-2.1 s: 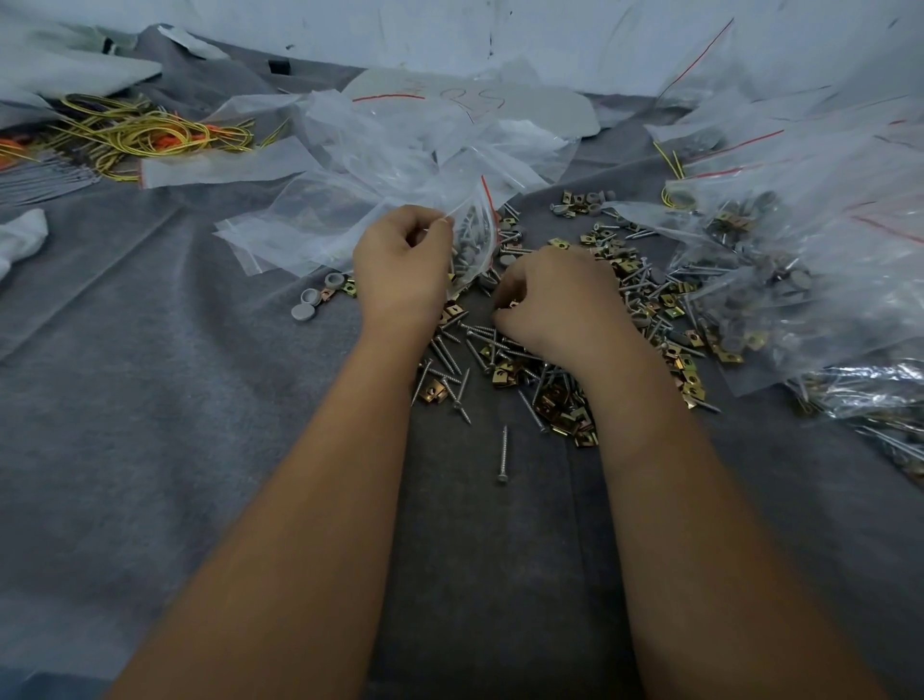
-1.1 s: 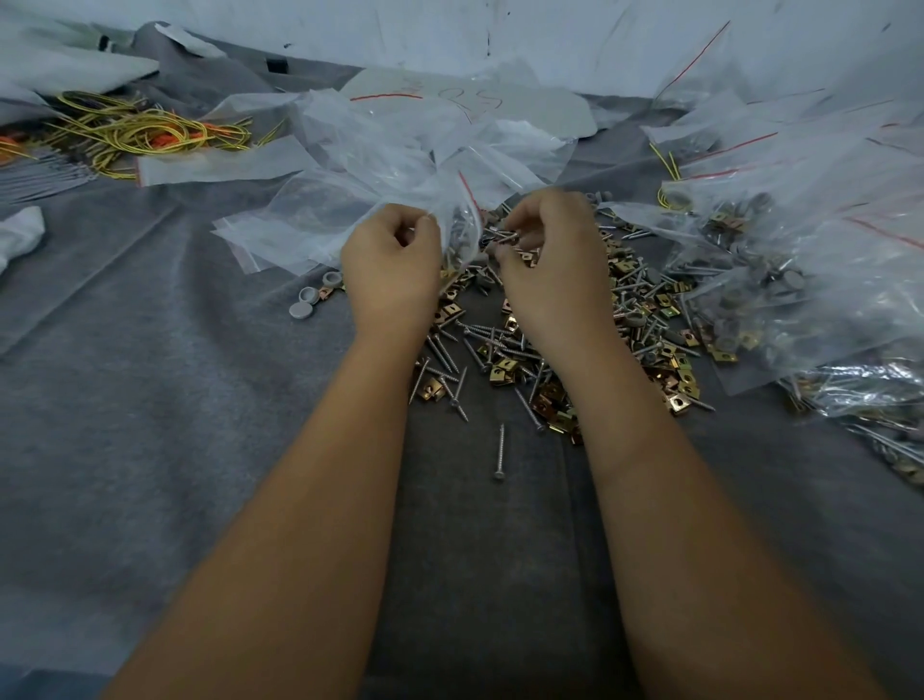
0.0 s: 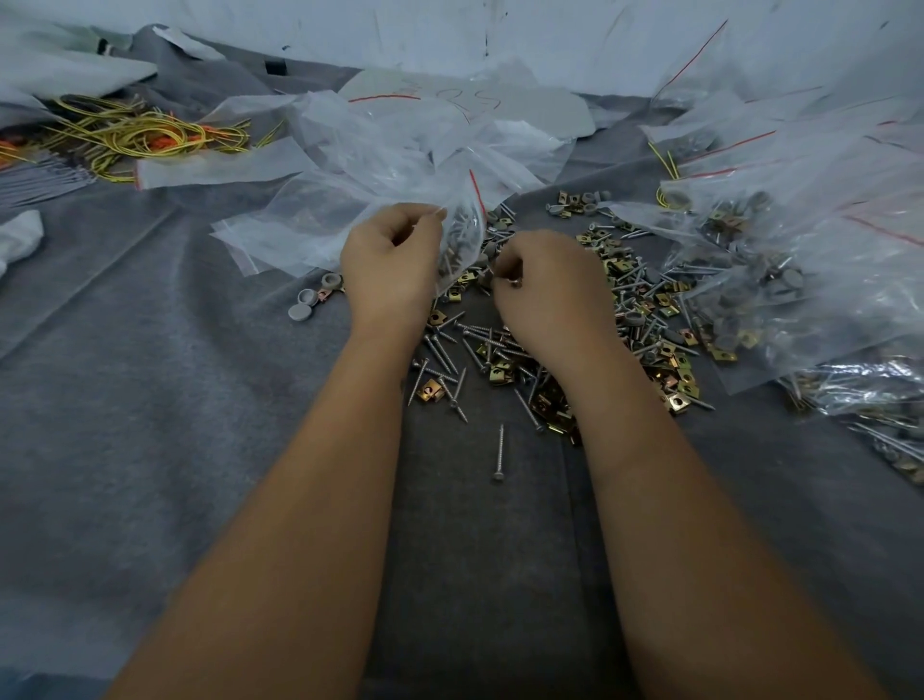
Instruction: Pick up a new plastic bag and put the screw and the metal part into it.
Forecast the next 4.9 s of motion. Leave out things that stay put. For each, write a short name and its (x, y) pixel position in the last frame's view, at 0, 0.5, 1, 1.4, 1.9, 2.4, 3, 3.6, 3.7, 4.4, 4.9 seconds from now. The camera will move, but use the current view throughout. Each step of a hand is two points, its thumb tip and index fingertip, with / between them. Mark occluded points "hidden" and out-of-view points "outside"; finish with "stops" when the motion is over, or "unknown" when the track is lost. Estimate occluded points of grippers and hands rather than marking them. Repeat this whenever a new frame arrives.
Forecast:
clear zip bag with bold red strip: (456, 234) (449, 226) (439, 223) (446, 226) (458, 232) (437, 223) (440, 226) (460, 238) (437, 226) (421, 218) (427, 220)
left hand: (426, 222)/(445, 210) (416, 217)/(436, 206) (408, 210)/(430, 208) (416, 212)/(438, 208) (425, 220)/(445, 217) (409, 212)/(430, 213) (413, 211)/(432, 213) (436, 222)/(453, 222) (408, 214)/(426, 211) (392, 206)/(406, 209) (400, 208)/(418, 208)
right hand: (498, 271)/(491, 267) (507, 236)/(486, 214) (487, 276)/(477, 272) (474, 276)/(482, 269) (485, 239)/(488, 203) (490, 285)/(472, 256) (472, 293)/(481, 285) (483, 231)/(490, 203) (502, 227)/(497, 199) (484, 289)/(473, 260) (470, 295)/(471, 285)

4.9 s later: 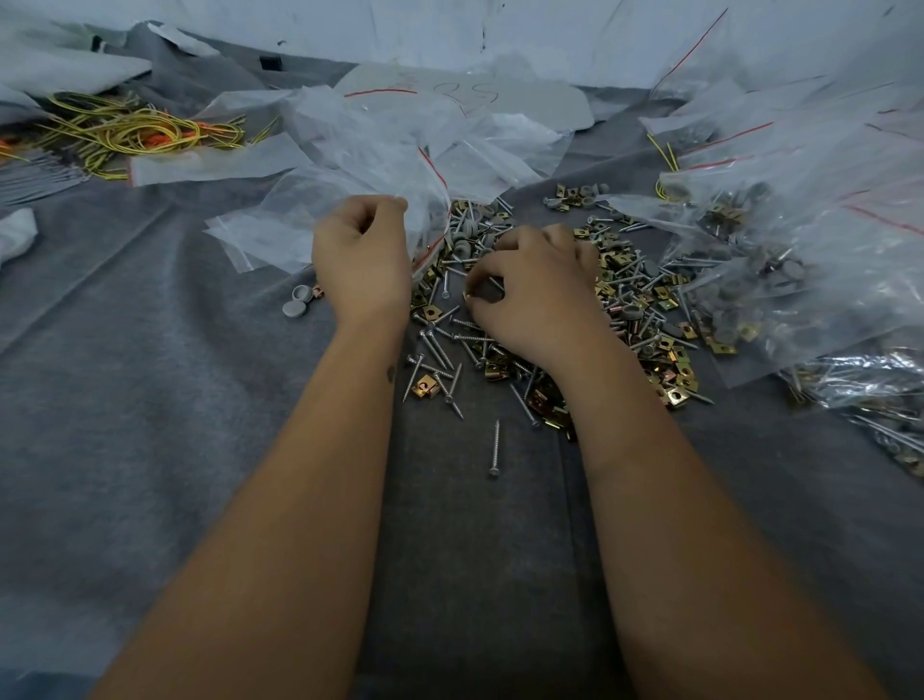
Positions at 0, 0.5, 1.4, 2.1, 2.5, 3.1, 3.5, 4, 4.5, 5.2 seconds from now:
clear zip bag with bold red strip: (422, 214) (458, 233) (426, 254) (447, 225) (447, 222) (454, 229) (453, 228) (456, 230) (466, 221) (457, 231)
left hand: (394, 202)/(412, 202) (431, 219)/(451, 219) (243, 204)/(309, 195) (416, 220)/(429, 220) (419, 214)/(431, 212) (430, 214)/(446, 214) (429, 212)/(447, 214) (431, 213)/(452, 216) (445, 218)/(464, 221) (428, 216)/(447, 218)
right hand: (466, 290)/(467, 280) (501, 235)/(499, 235) (484, 273)/(481, 271) (498, 258)/(484, 232) (490, 270)/(475, 253) (512, 232)/(486, 194) (499, 280)/(489, 269) (497, 274)/(501, 267) (451, 257)/(456, 263) (570, 265)/(570, 283)

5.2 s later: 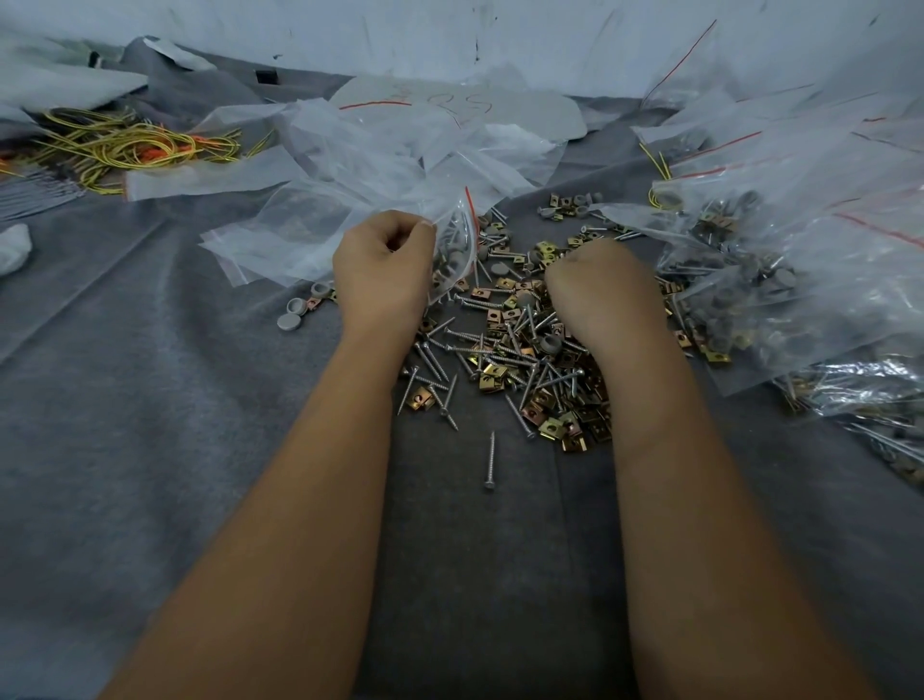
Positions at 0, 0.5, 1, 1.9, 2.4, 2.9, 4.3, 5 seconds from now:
clear zip bag with bold red strip: (450, 242) (451, 244) (452, 245) (458, 249) (459, 249) (460, 250) (384, 213) (401, 217)
left hand: (422, 228)/(440, 230) (424, 227)/(444, 230) (424, 228)/(444, 230) (434, 230)/(453, 239) (434, 231)/(453, 240) (434, 232)/(455, 239) (351, 209)/(373, 203) (370, 215)/(389, 211)
right hand: (564, 275)/(564, 293) (515, 284)/(507, 264) (531, 263)/(526, 248) (522, 268)/(496, 250) (518, 284)/(503, 273) (500, 287)/(496, 277) (445, 297)/(420, 249) (431, 301)/(443, 253)

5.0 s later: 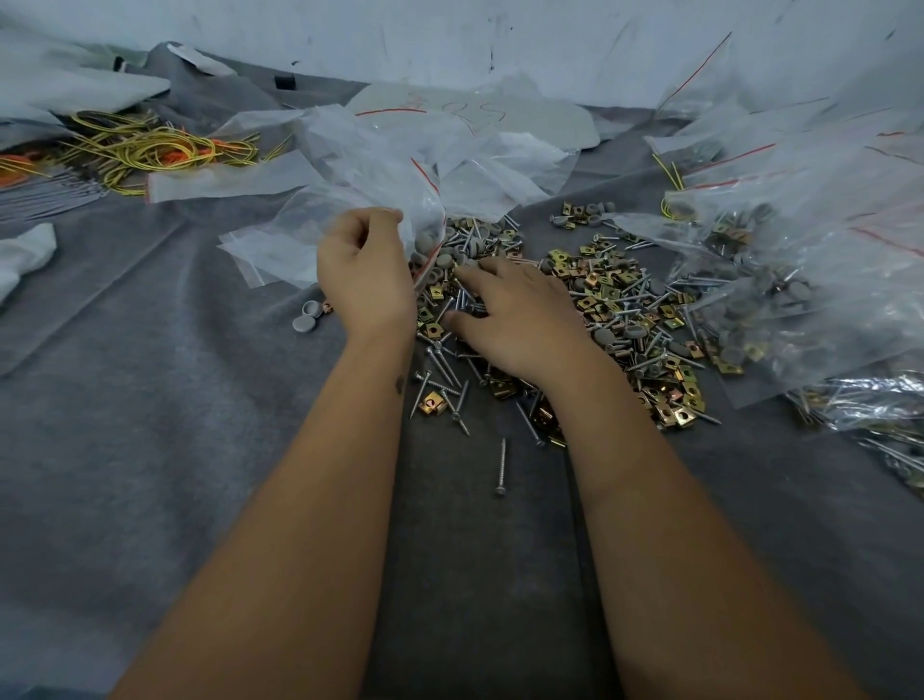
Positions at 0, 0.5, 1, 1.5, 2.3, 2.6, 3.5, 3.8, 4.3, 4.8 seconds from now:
clear zip bag with bold red strip: (417, 224) (432, 229) (435, 230) (463, 249) (449, 232) (335, 209) (425, 254) (438, 253) (430, 247) (446, 255)
left hand: (386, 221)/(406, 217) (399, 222)/(419, 219) (400, 224)/(422, 221) (437, 232)/(455, 238) (424, 230)/(440, 236) (316, 184)/(333, 180) (414, 244)/(429, 253) (421, 242)/(438, 250) (408, 241)/(428, 241) (428, 244)/(449, 247)
right hand: (444, 306)/(456, 260) (463, 303)/(456, 254) (466, 292)/(437, 268) (520, 225)/(516, 222) (460, 285)/(453, 287) (358, 352)/(336, 326) (469, 262)/(478, 266) (462, 243)/(466, 239) (448, 292)/(450, 284) (482, 239)/(480, 239)

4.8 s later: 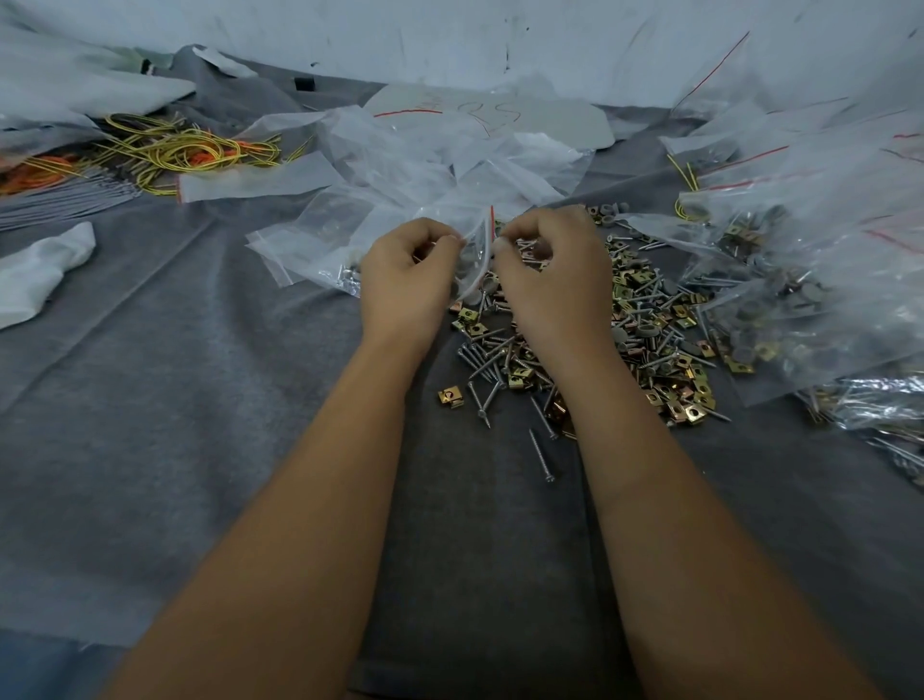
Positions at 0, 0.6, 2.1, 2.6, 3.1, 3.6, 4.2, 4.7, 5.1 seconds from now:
clear zip bag with bold red strip: (465, 255) (468, 259) (505, 254) (503, 260) (503, 261) (501, 265) (503, 271) (502, 266) (490, 261)
left hand: (447, 245)/(467, 247) (460, 216)/(476, 215) (447, 211)/(456, 226) (459, 223)/(462, 226) (468, 227)/(470, 236) (478, 237)/(479, 236) (499, 246)/(500, 246) (479, 234)/(500, 238) (438, 214)/(474, 227)
right hand: (500, 240)/(498, 240) (479, 266)/(493, 268) (570, 230)/(571, 220) (557, 228)/(556, 224) (541, 226)/(545, 225) (525, 241)/(532, 228) (517, 245)/(518, 236) (521, 232)/(518, 225) (536, 217)/(507, 237)

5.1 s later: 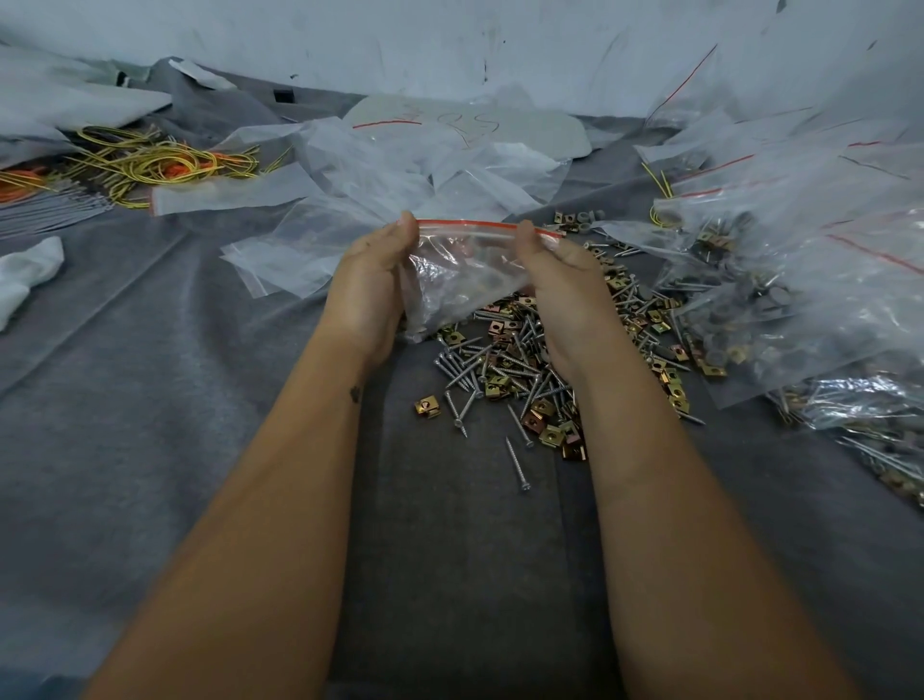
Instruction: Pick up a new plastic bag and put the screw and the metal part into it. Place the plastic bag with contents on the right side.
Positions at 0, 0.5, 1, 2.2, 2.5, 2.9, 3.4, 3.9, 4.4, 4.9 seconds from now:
clear zip bag with bold red strip: (465, 270) (477, 239) (777, 170) (726, 184) stops
clear zip bag with faint strip: hidden (310, 242) (310, 242) (359, 253) (443, 247) (479, 293) (450, 258) (504, 247) (510, 238) (471, 249)
left hand: (412, 224)/(449, 236) (435, 223)/(451, 230) (698, 216)/(733, 214) (328, 269)/(341, 264) (416, 226)/(426, 207) (463, 262)/(491, 230) (503, 250)/(506, 220) (516, 292)/(522, 227) (527, 271)/(535, 261) (437, 237)/(443, 231)
right hand: (509, 226)/(481, 246) (511, 195)/(499, 206) (835, 158)/outside (449, 252)/(432, 245) (473, 232)/(484, 185) (532, 230)/(534, 223) (513, 260)/(518, 259) (521, 259)/(519, 249) (513, 248)/(517, 257) (513, 244)/(505, 240)

